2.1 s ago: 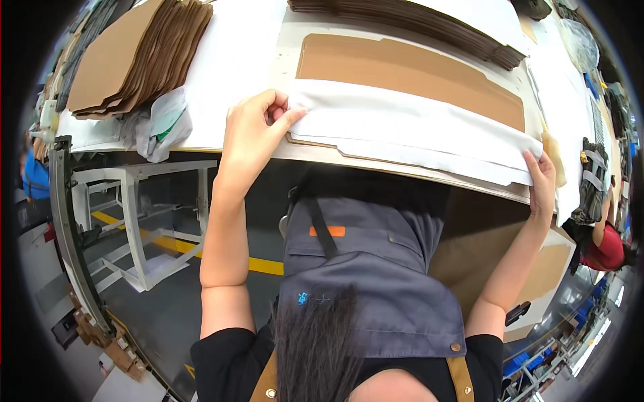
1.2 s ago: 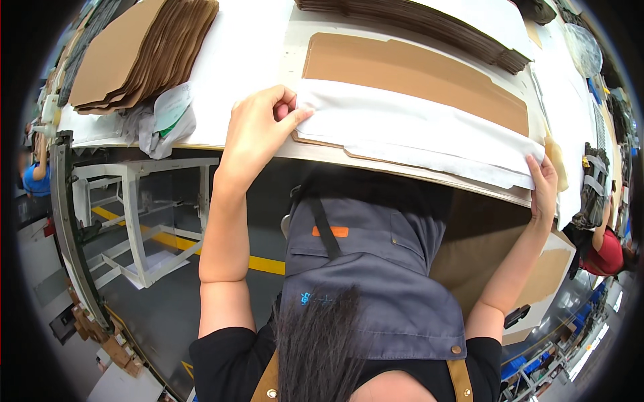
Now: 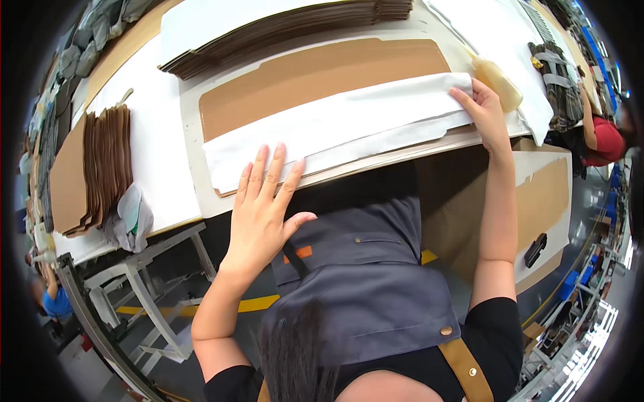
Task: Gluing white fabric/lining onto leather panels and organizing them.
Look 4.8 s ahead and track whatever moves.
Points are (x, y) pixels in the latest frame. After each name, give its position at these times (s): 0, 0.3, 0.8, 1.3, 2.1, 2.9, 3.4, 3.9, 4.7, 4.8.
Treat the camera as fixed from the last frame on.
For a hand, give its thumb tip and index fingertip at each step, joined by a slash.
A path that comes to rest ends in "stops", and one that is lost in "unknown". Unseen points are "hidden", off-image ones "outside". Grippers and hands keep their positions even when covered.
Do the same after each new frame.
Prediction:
white fabric lining: (342, 129) (344, 126) (354, 116) (363, 115) (374, 111) (358, 117) (339, 125) (327, 130) (329, 108) (327, 109)
left hand: (312, 216)/(302, 159) (319, 210)/(305, 148) (375, 197)/(368, 131) (413, 185)/(413, 122) (432, 175)/(438, 121) (353, 199)/(337, 141) (273, 215)/(240, 177) (251, 190)/(230, 155) (229, 101)/(223, 97) (229, 101)/(221, 99)
right hand: (454, 91)/(450, 84) (453, 90)/(450, 85) (448, 92)/(456, 91) (447, 93)/(456, 91) (462, 103)/(469, 97) (429, 159)/(462, 118) (423, 164)/(438, 124) (419, 121)/(415, 117) (395, 55)/(401, 52) (392, 54)/(398, 53)

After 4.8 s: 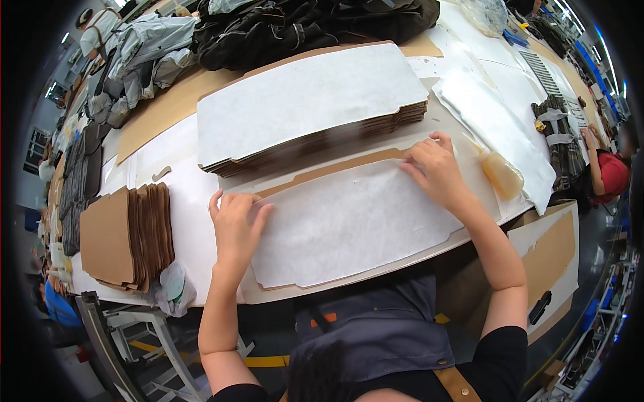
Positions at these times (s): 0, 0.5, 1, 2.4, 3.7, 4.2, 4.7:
white fabric lining: (352, 221) (353, 223) (356, 222) (376, 209) (361, 213) (354, 215) (353, 211)
left hand: (267, 207)/(259, 205) (267, 204)/(258, 204) (276, 204)/(273, 180) (353, 229)/(352, 187) (341, 235)/(320, 186) (296, 233)/(277, 191) (343, 212)/(328, 171)
right hand: (407, 163)/(412, 162) (402, 163)/(412, 164) (404, 165)/(413, 165) (444, 154)/(446, 149) (424, 205)/(439, 156) unknown

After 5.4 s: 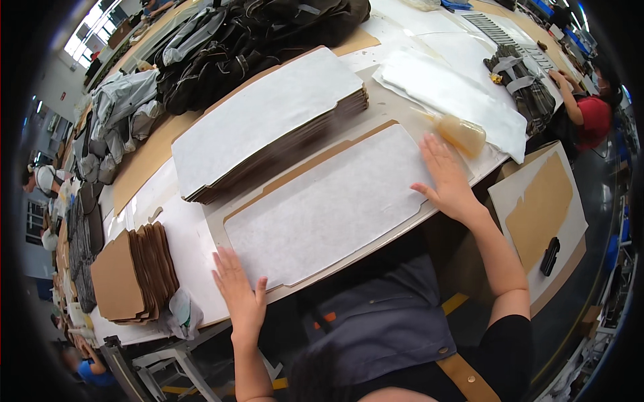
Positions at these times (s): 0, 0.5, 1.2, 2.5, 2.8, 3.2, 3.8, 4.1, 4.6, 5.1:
white fabric lining: (330, 206) (329, 206) (335, 207) (301, 175) (248, 105) (258, 119) (264, 118) stops
brown leather panel: (307, 167) (307, 166) (309, 165) (277, 112) (228, 55) (239, 87) stops
glue squeeze bottle: (460, 135) (460, 135) (460, 135) (460, 135) (460, 135) (460, 135) (460, 135) (456, 135) (473, 127) (452, 130)
left hand: (267, 275)/(230, 248) (243, 251)/(218, 236) unknown
right hand: (412, 186)/(425, 141) (396, 136)/(396, 126) (397, 118)/(400, 117) (433, 120)/(431, 121) (346, 53)/(354, 62) (341, 72)/(351, 79) (400, 94)/(405, 85) (467, 131)/(478, 119) (475, 137)/(492, 118) (457, 136)/(473, 111)

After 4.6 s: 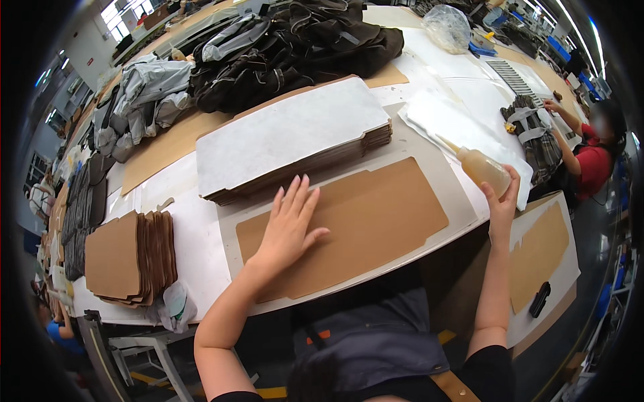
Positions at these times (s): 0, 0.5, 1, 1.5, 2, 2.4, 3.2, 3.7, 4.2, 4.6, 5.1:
glue squeeze bottle: (484, 172) (465, 171) (455, 169) (492, 173) (511, 167) (510, 170) (464, 166) (451, 164) (456, 161) (465, 160) (456, 164)
left hand: (325, 230)/(317, 188) (309, 235)/(307, 210) (292, 224)/(291, 205) (407, 200)/(404, 168) (409, 197)/(410, 165) (405, 193)/(404, 159) (187, 194)/(193, 184) (173, 203)/(175, 192) (173, 204)/(175, 193) (171, 206)/(172, 195) (169, 207)/(170, 195)
right hand: (484, 182)/(501, 165) (468, 179)/(485, 157) (468, 179)/(484, 160) (500, 188)/(488, 173) (502, 193)/(491, 178) (491, 187)/(499, 178) (473, 174)/(485, 168) (465, 178)/(484, 166) (463, 180)/(481, 167) (479, 178)/(482, 171) (458, 183)/(480, 173)

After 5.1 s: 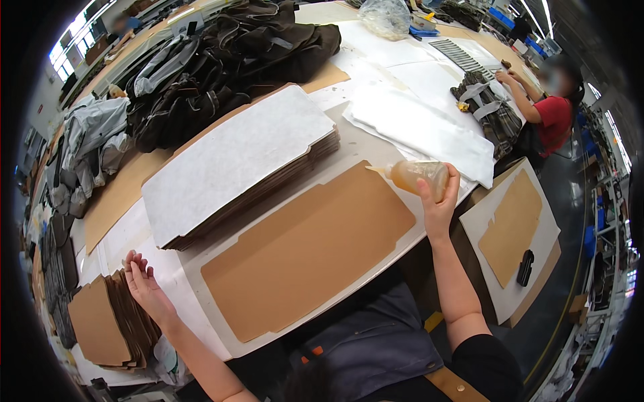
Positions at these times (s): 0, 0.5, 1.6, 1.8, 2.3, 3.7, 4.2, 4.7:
glue squeeze bottle: (418, 178) (401, 188) (385, 199) (377, 204) (341, 224) (230, 250) (227, 252) (230, 265)
left hand: (132, 265)/(130, 252) (131, 267)/(129, 254) (128, 270)/(125, 256) stops
right hand: (419, 180)/(441, 163) (403, 194)/(425, 171) (390, 202)/(411, 178) (381, 209)/(404, 183) (342, 234)/(367, 201) (234, 260)/(236, 214) (232, 261)/(229, 215) (237, 272)/(222, 225)

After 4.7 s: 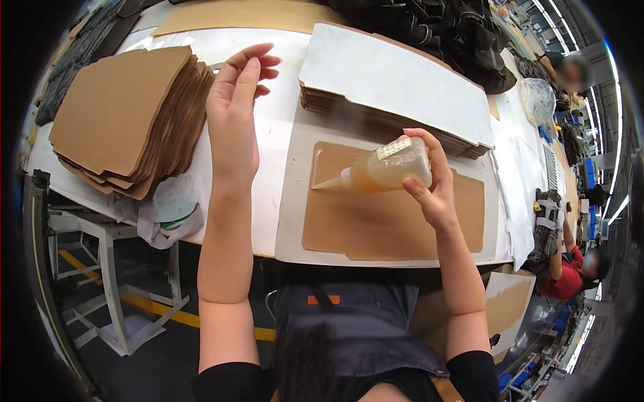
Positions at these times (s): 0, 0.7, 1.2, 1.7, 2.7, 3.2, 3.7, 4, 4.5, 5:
glue squeeze bottle: (388, 167) (462, 181) (529, 195) (518, 190) (516, 230) (504, 280) (496, 283) (490, 288) (473, 296) (443, 300)
left hand: (256, 64)/(270, 48) (252, 60)/(267, 46) (244, 68)/(253, 55) (238, 73)/(245, 62) (239, 70)/(245, 60) (237, 68)/(242, 58) (239, 66)/(245, 56) (241, 67)/(246, 55) (244, 65)/(251, 54) (251, 62)/(257, 50)
right hand: (401, 181)/(410, 131) (492, 191)/(460, 159) (545, 202)/(541, 188) (533, 193)/(532, 182) (531, 231)/(526, 215) (516, 291)/(515, 281) (503, 295)/(509, 286) (497, 300)/(505, 290) (477, 313)/(490, 296) (433, 328)/(467, 299)

